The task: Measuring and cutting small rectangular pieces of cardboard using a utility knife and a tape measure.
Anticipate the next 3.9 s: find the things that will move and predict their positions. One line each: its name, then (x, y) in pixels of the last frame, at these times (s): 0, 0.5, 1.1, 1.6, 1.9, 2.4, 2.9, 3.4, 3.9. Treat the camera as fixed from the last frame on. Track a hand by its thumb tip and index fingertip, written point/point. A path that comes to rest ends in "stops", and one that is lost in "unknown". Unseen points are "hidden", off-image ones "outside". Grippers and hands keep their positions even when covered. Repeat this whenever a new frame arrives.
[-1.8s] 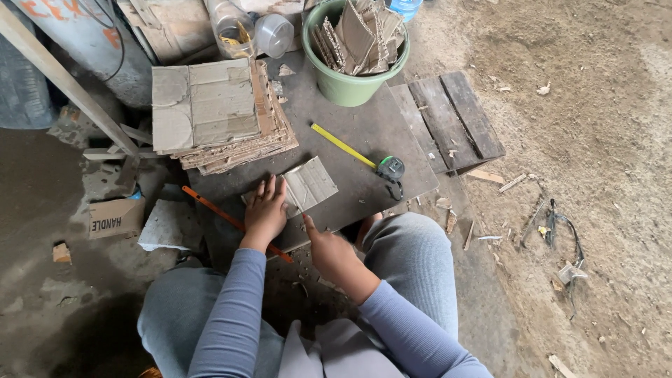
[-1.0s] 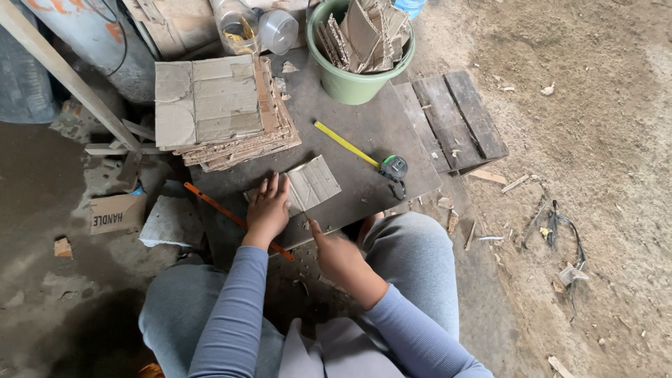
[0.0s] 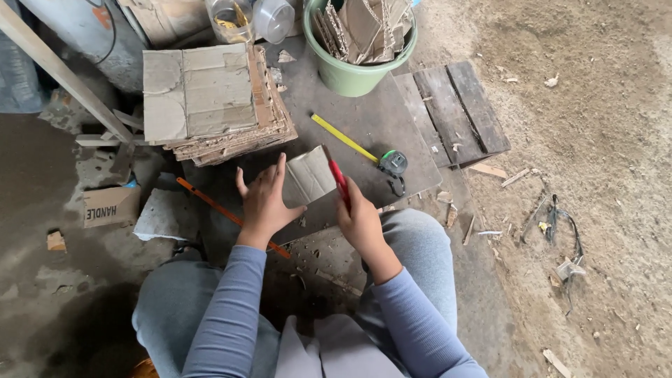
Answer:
red utility knife: (338, 176) (311, 189) (330, 158) (347, 150) (342, 156) (303, 191) (301, 196) (299, 192) (303, 202)
small cardboard piece: (304, 176) (287, 184) (285, 175) (293, 174) (298, 173) (306, 177) (308, 179) stops
left hand: (301, 209)/(282, 155) (304, 209)/(260, 150) (295, 204)/(243, 152) (293, 206)/(249, 155) (286, 206)/(282, 165) (280, 190)/(289, 176) (289, 184)/(289, 184) stops
right hand: (336, 202)/(343, 177) (307, 204)/(309, 212) (332, 184)/(340, 158) (350, 176)/(359, 152) (346, 181)/(354, 157) (320, 225)/(314, 193) (323, 238)/(311, 200) (322, 233)/(308, 197) (327, 241)/(311, 205)

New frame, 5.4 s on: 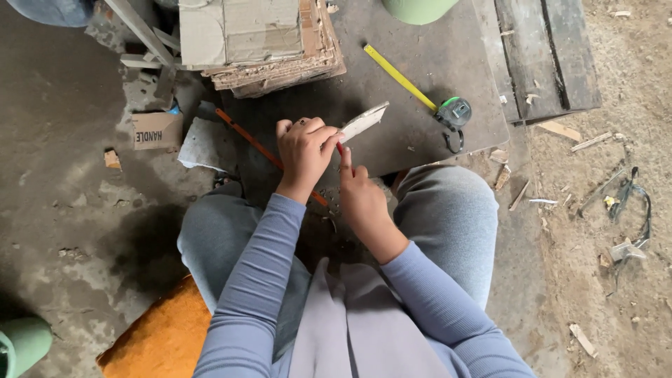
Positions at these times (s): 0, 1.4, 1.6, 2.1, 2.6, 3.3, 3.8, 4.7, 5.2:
red utility knife: (341, 149) (341, 152) (346, 155) (342, 148) (343, 162) (343, 139) (330, 146) (338, 145) (372, 132)
small cardboard piece: (359, 124) (363, 130) (363, 128) (363, 132) (359, 122) (330, 88) (328, 100) (315, 96) (290, 88)
left hand: (340, 135)/(336, 135) (341, 140)/(339, 135) (340, 141)/(339, 136) (340, 139)/(338, 138) (337, 131)/(336, 127) (309, 108)/(306, 104) (304, 115)/(301, 121) (292, 111)/(288, 115) (265, 104)/(271, 108)
right hand: (355, 182)/(348, 151) (347, 186)/(344, 157) (364, 189)/(355, 156) (351, 183)/(346, 152) (359, 200)/(352, 166) (370, 171)/(352, 141) (360, 174)/(337, 148) (371, 170)/(350, 145) (382, 155)/(379, 126)

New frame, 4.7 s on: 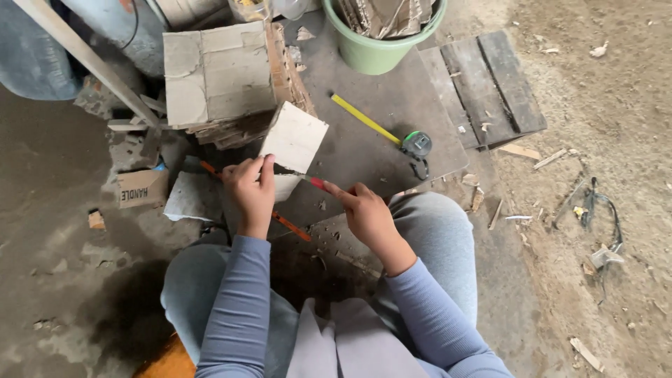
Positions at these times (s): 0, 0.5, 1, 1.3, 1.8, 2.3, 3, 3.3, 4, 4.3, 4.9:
red utility knife: (317, 183) (344, 169) (314, 192) (313, 195) (322, 189) (333, 190) (361, 185) (355, 183) (341, 193) (368, 181) (350, 182)
small cardboard piece: (292, 143) (270, 138) (295, 156) (304, 164) (283, 156) (315, 167) (274, 151) (305, 156) (320, 161) (289, 149) (315, 155)
left hand: (273, 157)/(269, 161) (248, 153)/(254, 156) (269, 158)/(269, 174) (281, 162)/(270, 182) (272, 155)/(266, 181) (304, 166)/(306, 183) (248, 166)/(258, 179) (278, 168)/(282, 182) (287, 167)/(292, 182) (258, 163)/(267, 178) (283, 171)/(288, 186)
right hand: (349, 203)/(327, 182) (356, 188)/(350, 163) (333, 202)/(321, 189) (333, 199)/(321, 184) (339, 203)/(326, 191) (305, 205)/(311, 198) (366, 203)/(364, 197) (333, 192)/(328, 187) (330, 199)/(330, 192) (346, 190)/(342, 199) (323, 199)/(330, 197)

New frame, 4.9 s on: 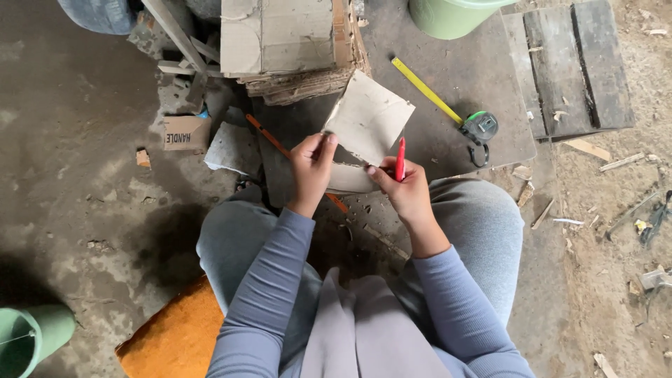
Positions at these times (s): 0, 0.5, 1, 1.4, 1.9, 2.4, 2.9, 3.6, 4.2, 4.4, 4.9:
red utility knife: (400, 158) (406, 155) (368, 176) (379, 166) (470, 141) (394, 159) (406, 147) (392, 162) (358, 169) (356, 169) (420, 146)
small cardboard piece: (368, 123) (339, 127) (352, 135) (354, 135) (334, 117) (350, 127) (349, 131) (367, 122) (319, 121) (334, 131) (302, 118)
left hand: (332, 136)/(335, 153) (326, 137)/(324, 161) (348, 147)/(338, 168) (367, 159)/(355, 174) (332, 134)/(329, 151) (335, 145)/(335, 162) (336, 147)/(332, 167) (340, 147)/(342, 156) (309, 126)/(306, 145) (332, 143)/(315, 152) (287, 128)/(282, 138)
right hand: (368, 171)/(376, 171) (382, 159)/(391, 154) (374, 175)/(368, 165) (376, 170)/(382, 165) (437, 144)/(441, 151) (370, 167)/(381, 161) (373, 170)/(376, 167) (368, 169)/(378, 170) (374, 178)/(369, 165) (377, 179)/(368, 165) (416, 157)/(421, 146)

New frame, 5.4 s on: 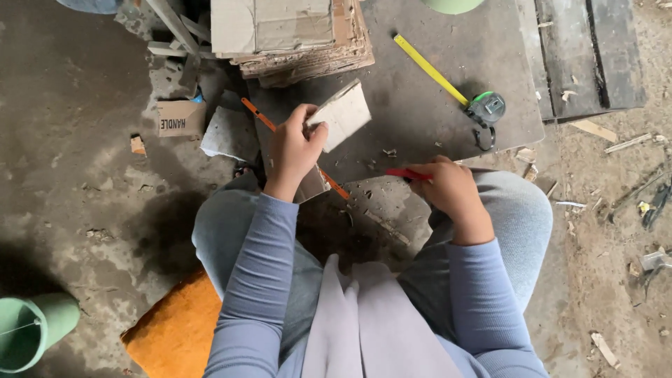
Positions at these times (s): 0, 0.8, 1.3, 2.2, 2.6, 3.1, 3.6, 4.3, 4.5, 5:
red utility knife: (405, 173) (417, 134) (397, 138) (407, 132) (397, 136) (373, 128) (354, 131) (350, 131) (348, 125) (403, 108)
small cardboard piece: (341, 116) (379, 111) (379, 111) (382, 116) (372, 140) (364, 148) hidden hidden hidden (366, 148)
small cardboard piece: (312, 185) (340, 122) (366, 123) (368, 120) (363, 120) (355, 126) stops
left hand: (325, 125)/(319, 114) (311, 120)/(275, 98) (348, 167)/(343, 96) (363, 157)/(352, 92) (361, 161)/(351, 94) (346, 162)/(347, 93) (347, 159)/(338, 110) (344, 157)/(338, 119) (345, 153)/(338, 119) (354, 156)/(337, 110)
right hand: (416, 183)/(408, 167) (423, 150)/(425, 133) (412, 167)/(409, 140) (422, 164)/(419, 135) (418, 164)/(410, 137) (388, 168)/(386, 132) (368, 181)/(365, 139) (360, 177)/(360, 139) (358, 169)/(357, 134) (412, 156)/(415, 112)

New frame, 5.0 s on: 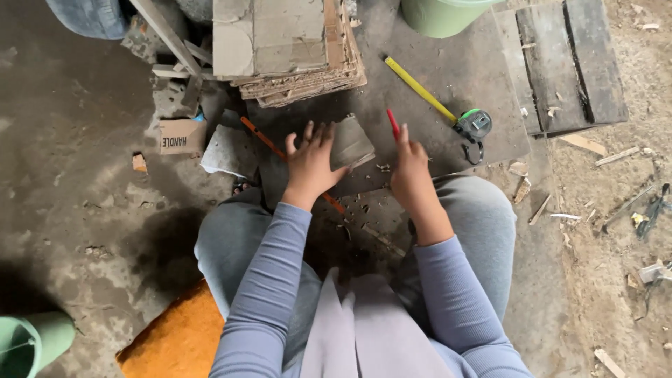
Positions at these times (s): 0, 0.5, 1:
red utility knife: (394, 124) (375, 141) (370, 133)
left hand: (348, 169)/(331, 126) (340, 181)/(326, 125) (335, 177)/(328, 121)
right hand: (404, 169)/(405, 127) (458, 126)/(477, 101) (374, 162)/(381, 138)

